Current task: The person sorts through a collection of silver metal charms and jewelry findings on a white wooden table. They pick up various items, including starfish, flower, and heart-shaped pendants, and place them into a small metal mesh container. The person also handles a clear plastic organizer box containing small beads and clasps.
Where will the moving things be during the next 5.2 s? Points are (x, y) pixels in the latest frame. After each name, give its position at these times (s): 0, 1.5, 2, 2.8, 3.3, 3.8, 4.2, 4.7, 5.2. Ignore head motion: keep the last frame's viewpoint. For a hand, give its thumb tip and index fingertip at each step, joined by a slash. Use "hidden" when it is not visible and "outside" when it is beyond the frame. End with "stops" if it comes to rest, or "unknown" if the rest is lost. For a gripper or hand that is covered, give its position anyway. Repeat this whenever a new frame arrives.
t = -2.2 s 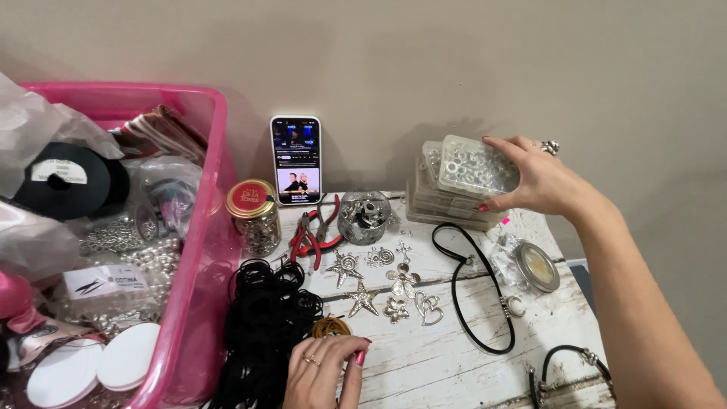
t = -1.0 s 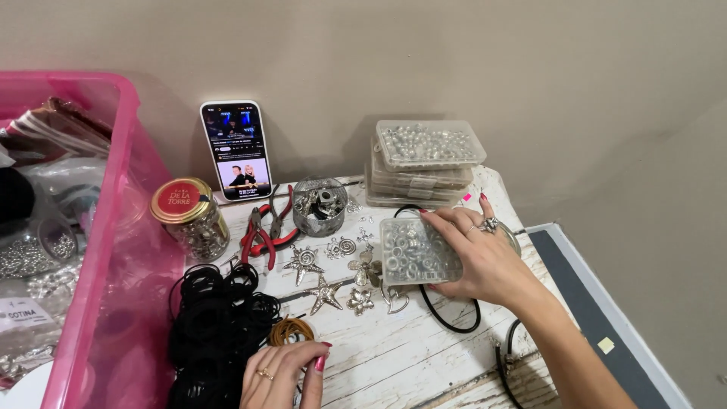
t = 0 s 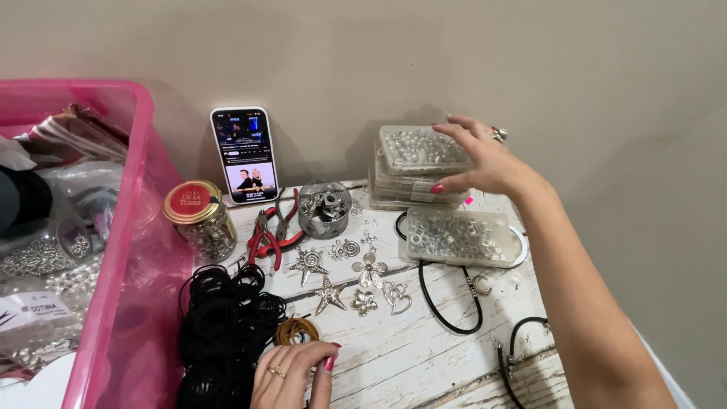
clear plastic box of round silver beads: (424, 150) (467, 238) (477, 239) stops
clear compartment organizer box of silver charms: (418, 178) (439, 168) (426, 284) (397, 402) (402, 394) (399, 403) outside outside outside
left hand: (322, 355)/(336, 354) (409, 200)/(426, 135) (394, 350)/(378, 242) outside/(358, 358) outside/(360, 364) outside/(359, 372) (323, 372)/(321, 358) (324, 353)/(297, 307) outside
right hand: (438, 189)/(433, 130) (467, 281)/(464, 215) (495, 293)/(487, 237) unknown

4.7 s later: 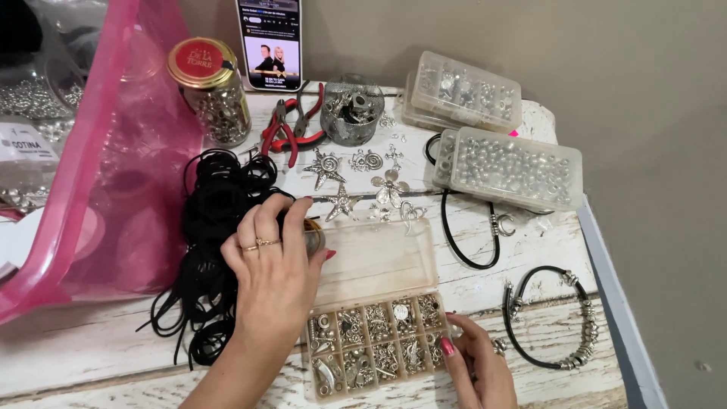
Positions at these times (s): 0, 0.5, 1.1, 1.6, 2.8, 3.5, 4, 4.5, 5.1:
left hand: (326, 256)/(303, 203) (332, 338)/(329, 321) outside/(320, 368) (341, 395)/(322, 371) (356, 402)/(348, 377) (341, 362)/(337, 359) (317, 354)/(314, 345) (327, 358)/(322, 352) (325, 357)/(321, 353)
right hand: (447, 348)/(446, 318) (447, 346)/(458, 317) outside/(359, 367) outside/(367, 368) outside/(387, 359) outside/(387, 359) (362, 408)/(357, 365) outside/(353, 376) outside/(364, 358)

